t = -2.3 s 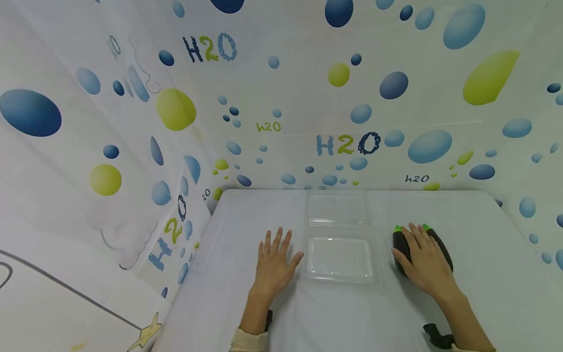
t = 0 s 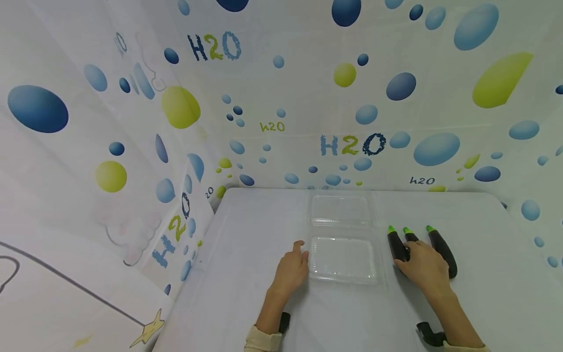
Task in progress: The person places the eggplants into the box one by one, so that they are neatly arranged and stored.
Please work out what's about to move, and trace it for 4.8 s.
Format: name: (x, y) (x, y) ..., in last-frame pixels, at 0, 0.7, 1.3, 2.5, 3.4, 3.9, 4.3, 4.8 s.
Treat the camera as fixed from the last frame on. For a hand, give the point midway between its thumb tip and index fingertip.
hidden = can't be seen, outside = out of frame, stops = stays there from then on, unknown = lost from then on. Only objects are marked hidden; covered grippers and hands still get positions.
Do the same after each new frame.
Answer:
dark eggplant with green stem: (399, 250) (400, 242) (395, 232) (374, 225) (356, 226) (347, 230) (342, 233) (339, 236)
right hand: (395, 255) (397, 249) (396, 241) (375, 228) (359, 227) (350, 231) (345, 234) (342, 237)

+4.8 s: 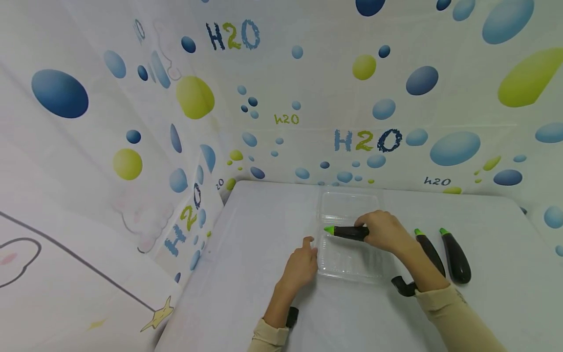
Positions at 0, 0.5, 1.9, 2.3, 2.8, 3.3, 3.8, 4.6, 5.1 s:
right hand: (354, 233) (351, 233) (351, 236) (351, 233) (350, 228) (362, 222) (386, 221) (417, 232) (422, 242)

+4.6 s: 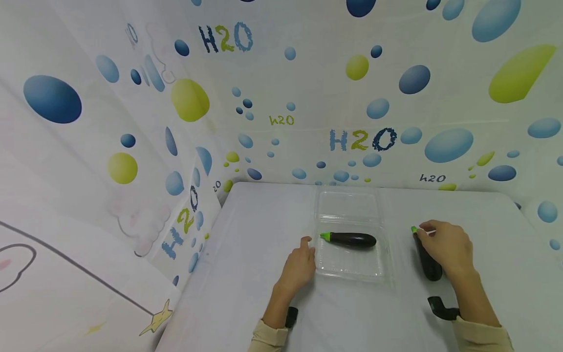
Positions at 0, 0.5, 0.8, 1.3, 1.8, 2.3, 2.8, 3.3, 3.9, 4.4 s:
dark eggplant with green stem: (427, 253) (427, 253) (427, 253) (426, 254) (426, 254) (428, 249) (425, 239) (422, 231) (409, 225) (399, 222)
right hand: (413, 229) (419, 239) (422, 242) (422, 243) (421, 244) (423, 239) (421, 229) (416, 219) (403, 212) (392, 211)

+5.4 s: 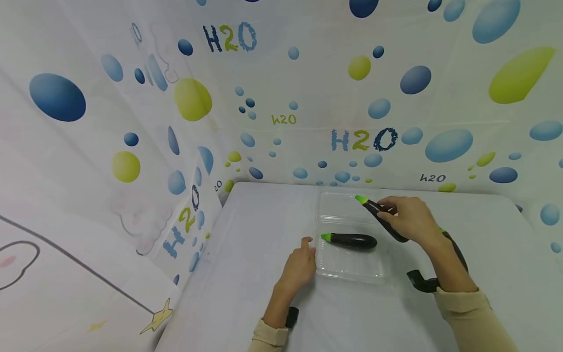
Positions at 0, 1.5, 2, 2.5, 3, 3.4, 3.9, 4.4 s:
dark eggplant with green stem: (384, 218) (359, 229) (354, 235) (353, 242) (352, 247) (352, 251) stops
right hand: (371, 211) (345, 224) (340, 230) (337, 238) (337, 244) (339, 248) stops

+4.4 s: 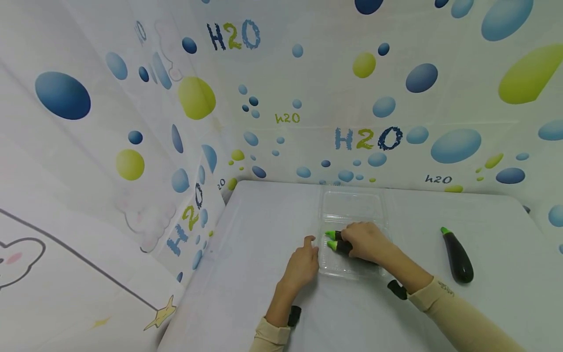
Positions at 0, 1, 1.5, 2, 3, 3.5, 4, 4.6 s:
right hand: (343, 250) (354, 231) (370, 225) (389, 226) (421, 236) (441, 240) (451, 244) (456, 250)

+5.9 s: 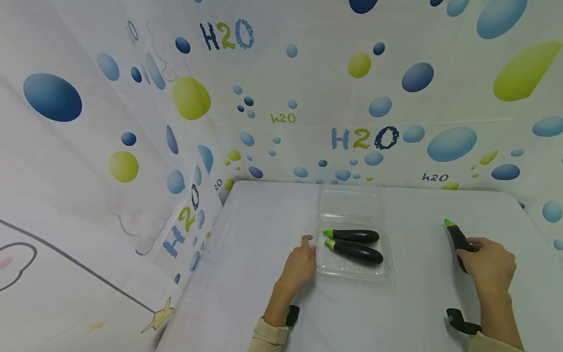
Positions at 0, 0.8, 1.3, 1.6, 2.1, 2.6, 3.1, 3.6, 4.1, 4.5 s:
dark eggplant with green stem: (461, 245) (456, 231) (446, 224) (443, 219) (437, 213) (424, 210) (407, 210) (397, 211) (390, 211) (382, 210)
right hand: (459, 246) (452, 233) (444, 226) (442, 223) (437, 218) (426, 215) (409, 215) (400, 214) (392, 215) (384, 214)

